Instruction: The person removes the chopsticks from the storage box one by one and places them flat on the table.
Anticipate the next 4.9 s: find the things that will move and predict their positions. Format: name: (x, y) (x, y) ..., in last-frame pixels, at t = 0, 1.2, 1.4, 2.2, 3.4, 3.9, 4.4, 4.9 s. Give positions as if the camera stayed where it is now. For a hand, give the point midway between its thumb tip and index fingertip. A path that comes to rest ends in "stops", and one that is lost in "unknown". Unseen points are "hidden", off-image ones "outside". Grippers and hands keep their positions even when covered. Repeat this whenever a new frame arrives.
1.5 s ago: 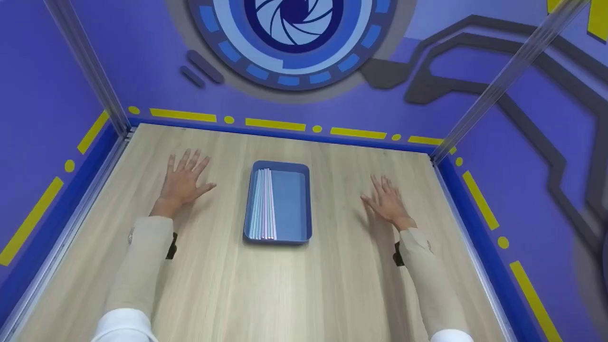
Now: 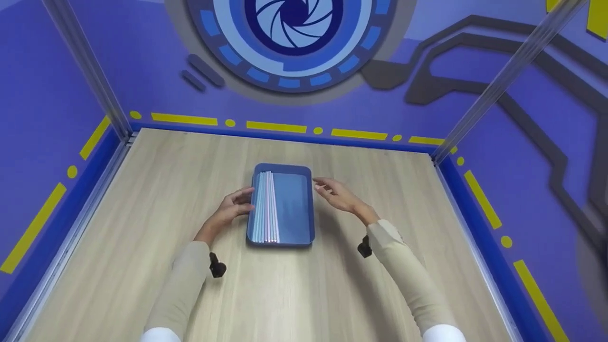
pink straw-like chopstick: (275, 207) (275, 207) (275, 207) (280, 208) (285, 200) (293, 197) (315, 196) (326, 200)
right hand: (318, 186) (283, 200) (281, 202) (284, 204) (287, 197) (295, 193) (317, 191) (328, 196)

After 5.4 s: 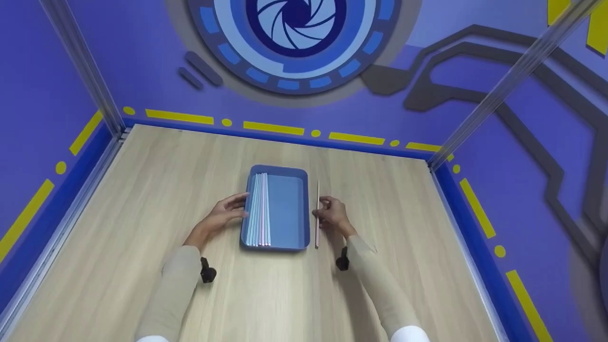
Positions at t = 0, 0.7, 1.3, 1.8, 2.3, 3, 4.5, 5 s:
pale green straw-like chopstick: (268, 210) (268, 210) (268, 210) (268, 210) (268, 210) (268, 210) (280, 212) (284, 205)
right hand: (320, 209) (319, 208) (325, 208) (330, 198) (308, 185) (272, 202) (280, 207) (285, 198)

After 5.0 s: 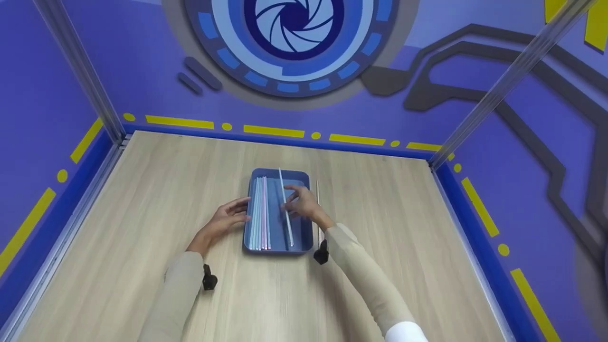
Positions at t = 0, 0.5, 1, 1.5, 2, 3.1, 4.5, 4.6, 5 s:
pale green straw-like chopstick: (286, 208) (303, 202) (324, 206) (331, 211) (329, 216) stops
right hand: (287, 200) (306, 196) (327, 199) (335, 206) (331, 210) (332, 213) (315, 196) (309, 195) (289, 202)

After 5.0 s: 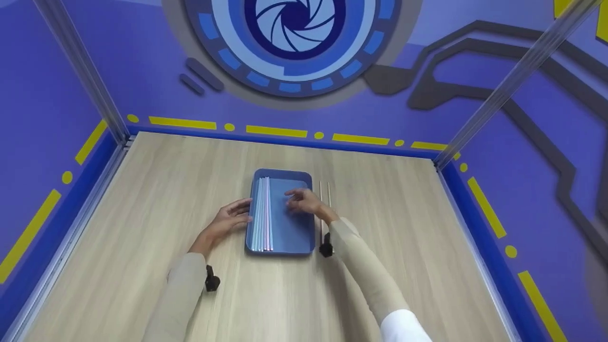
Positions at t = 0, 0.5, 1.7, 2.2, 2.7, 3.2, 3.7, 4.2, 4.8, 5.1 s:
light blue straw-like chopstick: (271, 214) (271, 214) (277, 214) (283, 215) (290, 208) (311, 201) (333, 203) (343, 213) (339, 218) (338, 217)
right hand: (291, 203) (277, 206) (279, 210) (283, 210) (292, 202) (314, 196) (336, 199) (345, 205) (340, 212) (340, 212)

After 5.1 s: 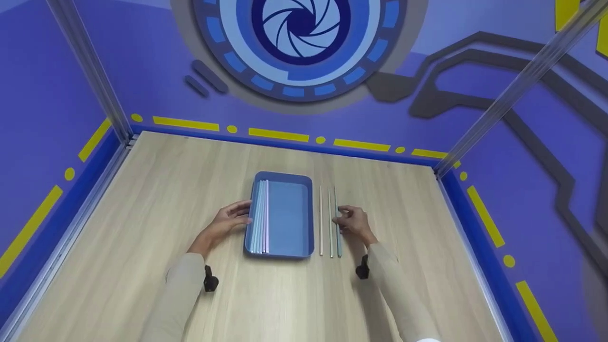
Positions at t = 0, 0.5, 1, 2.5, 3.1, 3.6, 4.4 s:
pink straw-like chopstick: (267, 217) (267, 217) (267, 217) (267, 217) (268, 216) (272, 217) (283, 219)
right hand: (339, 217) (340, 217) (348, 211) (293, 202) (273, 210) (277, 213) (285, 213)

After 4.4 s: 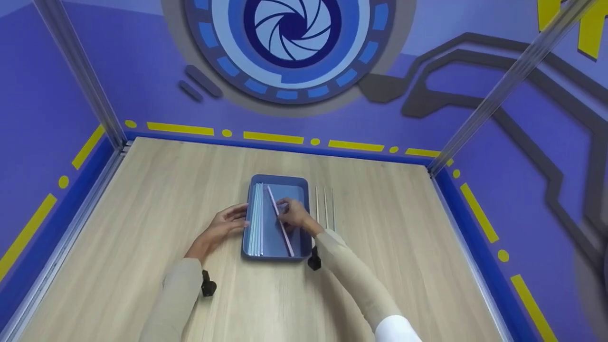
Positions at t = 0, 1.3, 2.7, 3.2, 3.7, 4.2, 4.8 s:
pink straw-like chopstick: (280, 221) (306, 209) (346, 224) stops
right hand: (281, 215) (309, 201) (350, 216) (347, 216) (350, 217) (341, 206) (311, 197)

